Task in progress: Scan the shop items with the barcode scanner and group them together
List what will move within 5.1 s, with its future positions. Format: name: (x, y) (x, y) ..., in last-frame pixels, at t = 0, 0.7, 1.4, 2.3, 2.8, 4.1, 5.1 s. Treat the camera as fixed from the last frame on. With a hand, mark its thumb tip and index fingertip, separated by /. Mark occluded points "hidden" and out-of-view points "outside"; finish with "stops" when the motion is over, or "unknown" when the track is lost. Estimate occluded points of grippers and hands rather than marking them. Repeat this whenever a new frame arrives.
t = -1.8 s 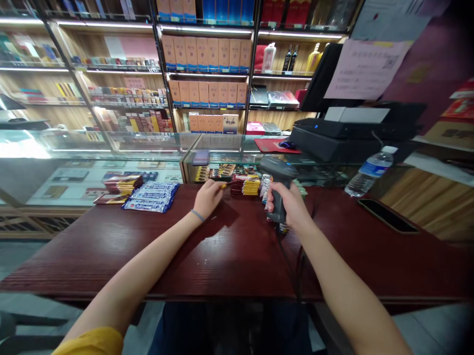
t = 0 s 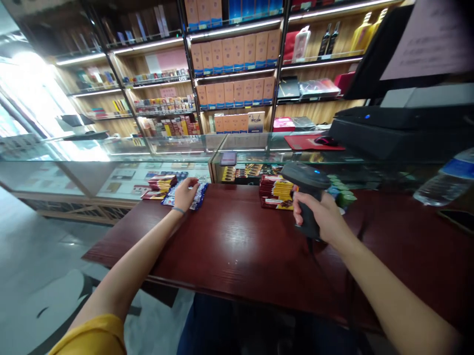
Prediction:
black handheld barcode scanner: (307, 188) (297, 193) (299, 191) (285, 199) (300, 191) (330, 178) (304, 188)
maroon and yellow snack packet: hidden (162, 182) hidden (231, 173) (232, 174) (281, 202) (276, 201)
left hand: (199, 183)/(198, 182) (164, 187)/(169, 180) unknown
right hand: (293, 192)/(295, 194) (284, 197)/(288, 201) (286, 195)/(290, 200) (275, 206)/(282, 211) (287, 196)/(294, 201) (316, 182)/(321, 188) (291, 195)/(298, 208)

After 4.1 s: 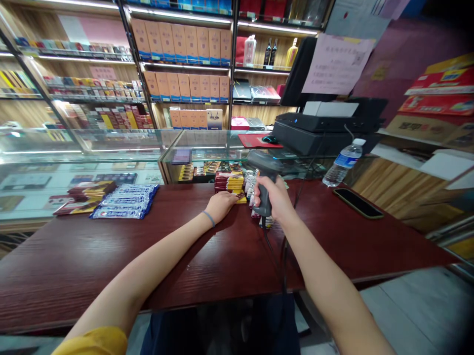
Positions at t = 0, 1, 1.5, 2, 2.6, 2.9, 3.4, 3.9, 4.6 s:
black handheld barcode scanner: (265, 173) (246, 183) (243, 185) (243, 186) (244, 186) (244, 186) (238, 190) (247, 184) (268, 172)
maroon and yellow snack packet: hidden hidden (95, 190) (93, 193) (121, 168) (168, 167) (188, 171) (191, 173) (227, 193)
left hand: (240, 205)/(240, 205) (123, 189)/(125, 185) (90, 197)/(99, 183) (86, 198)/(94, 191) (119, 172)/(113, 172) (165, 173)/(161, 170) (187, 176)/(184, 174) (190, 176)/(186, 174) (226, 198)/(231, 196)
right hand: (255, 177)/(259, 182) (236, 191)/(243, 203) (233, 193)/(240, 208) (232, 193)/(240, 207) (233, 192)/(238, 197) (233, 192)/(239, 196) (228, 197)/(235, 203) (237, 190)/(242, 193) (258, 176)/(262, 180)

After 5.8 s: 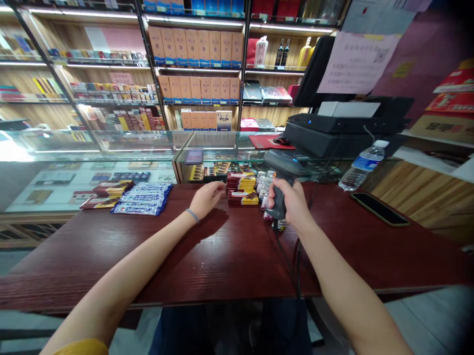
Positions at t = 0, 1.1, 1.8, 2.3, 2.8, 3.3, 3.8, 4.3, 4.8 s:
black handheld barcode scanner: (282, 174) (262, 185) (261, 185) (261, 185) (262, 185) (255, 188) (252, 192) (256, 189) (260, 187)
maroon and yellow snack packet: hidden (112, 190) (114, 190) (127, 164) (191, 168) (204, 171) (203, 171) (214, 176) (221, 185)
left hand: (223, 192)/(225, 187) (113, 192)/(120, 186) (113, 190)/(116, 186) (124, 167)/(120, 166) (187, 172)/(181, 173) (202, 176)/(197, 178) (202, 175)/(196, 177) (212, 179)/(207, 177) (226, 191)/(228, 189)
right hand: (270, 179)/(275, 186) (249, 192)/(256, 199) (249, 192)/(256, 199) (251, 190)/(257, 201) (251, 190)/(254, 191) (244, 194)/(249, 198) (242, 198)/(247, 201) (246, 194)/(251, 198) (250, 192)/(254, 193)

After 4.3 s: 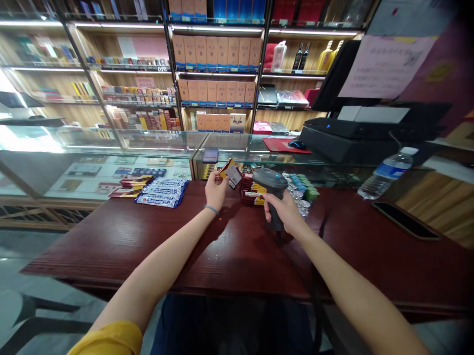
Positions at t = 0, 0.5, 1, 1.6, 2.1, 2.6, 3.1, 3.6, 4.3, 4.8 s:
maroon and yellow snack packet: (230, 175) (237, 184) (256, 193) stops
maroon and yellow snack packet: hidden hidden hidden hidden (118, 192) (123, 193) (114, 204) (101, 186) (209, 156) (220, 165)
left hand: (228, 177)/(223, 175) (241, 189)/(243, 188) (259, 201)/(261, 198) (261, 201)/(269, 197) (144, 177)/(150, 170) (124, 199)/(135, 190) (118, 210)/(121, 202) (106, 197)/(104, 194) (210, 161)/(206, 160) (221, 170)/(218, 168)

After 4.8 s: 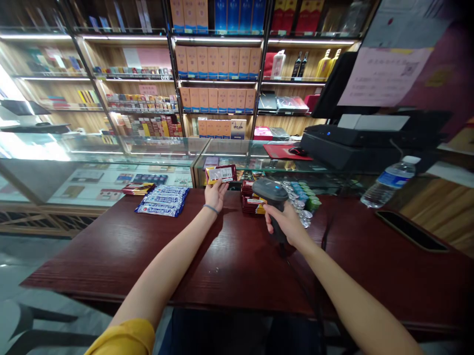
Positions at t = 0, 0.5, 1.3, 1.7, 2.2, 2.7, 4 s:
black handheld barcode scanner: (272, 199) (276, 198) (292, 190) (291, 190) (285, 194) (267, 204) (261, 197)
maroon and yellow snack packet: (221, 175) (221, 175) (260, 199) (260, 202) (255, 202) stops
maroon and yellow snack packet: hidden hidden hidden hidden hidden (132, 188) (156, 164)
left hand: (222, 179)/(219, 176) (222, 179)/(218, 177) (264, 205)/(268, 201) (262, 206)/(269, 200) (173, 179)/(174, 172) (133, 191)/(137, 187) (155, 169)/(149, 165)
right hand: (262, 204)/(266, 207) (265, 202)/(272, 208) (281, 193)/(286, 196) (280, 193)/(283, 198) (271, 199)/(276, 208) (255, 209)/(261, 225) (251, 201)/(256, 211)

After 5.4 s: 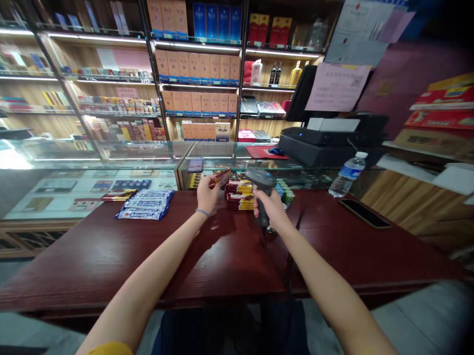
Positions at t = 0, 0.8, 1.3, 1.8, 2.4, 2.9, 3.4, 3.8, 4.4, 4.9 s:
black handheld barcode scanner: (261, 186) (270, 183) (250, 186) (209, 187) (201, 193) (208, 189) (226, 187) (245, 185) (241, 193) (268, 178)
maroon and yellow snack packet: (220, 177) (244, 196) (235, 197) hidden hidden hidden hidden hidden hidden hidden
maroon and yellow snack packet: hidden hidden hidden (118, 194) (120, 194) (108, 183) (161, 165) (198, 171) (201, 172) (218, 176)
left hand: (220, 183)/(219, 180) (249, 204)/(254, 198) (200, 191)/(205, 185) (118, 194)/(124, 188) (120, 199)/(127, 194) (107, 192)/(107, 186) (162, 171)/(156, 167) (199, 175)/(194, 173) (203, 176)/(199, 174) (215, 179)/(216, 175)
right hand: (253, 190)/(256, 193) (263, 186)/(265, 189) (241, 189)/(243, 190) (198, 193)/(204, 193) (191, 199)/(197, 201) (199, 195)/(204, 197) (218, 192)/(220, 193) (235, 191)/(238, 194) (233, 198)/(237, 203) (258, 181)/(263, 185)

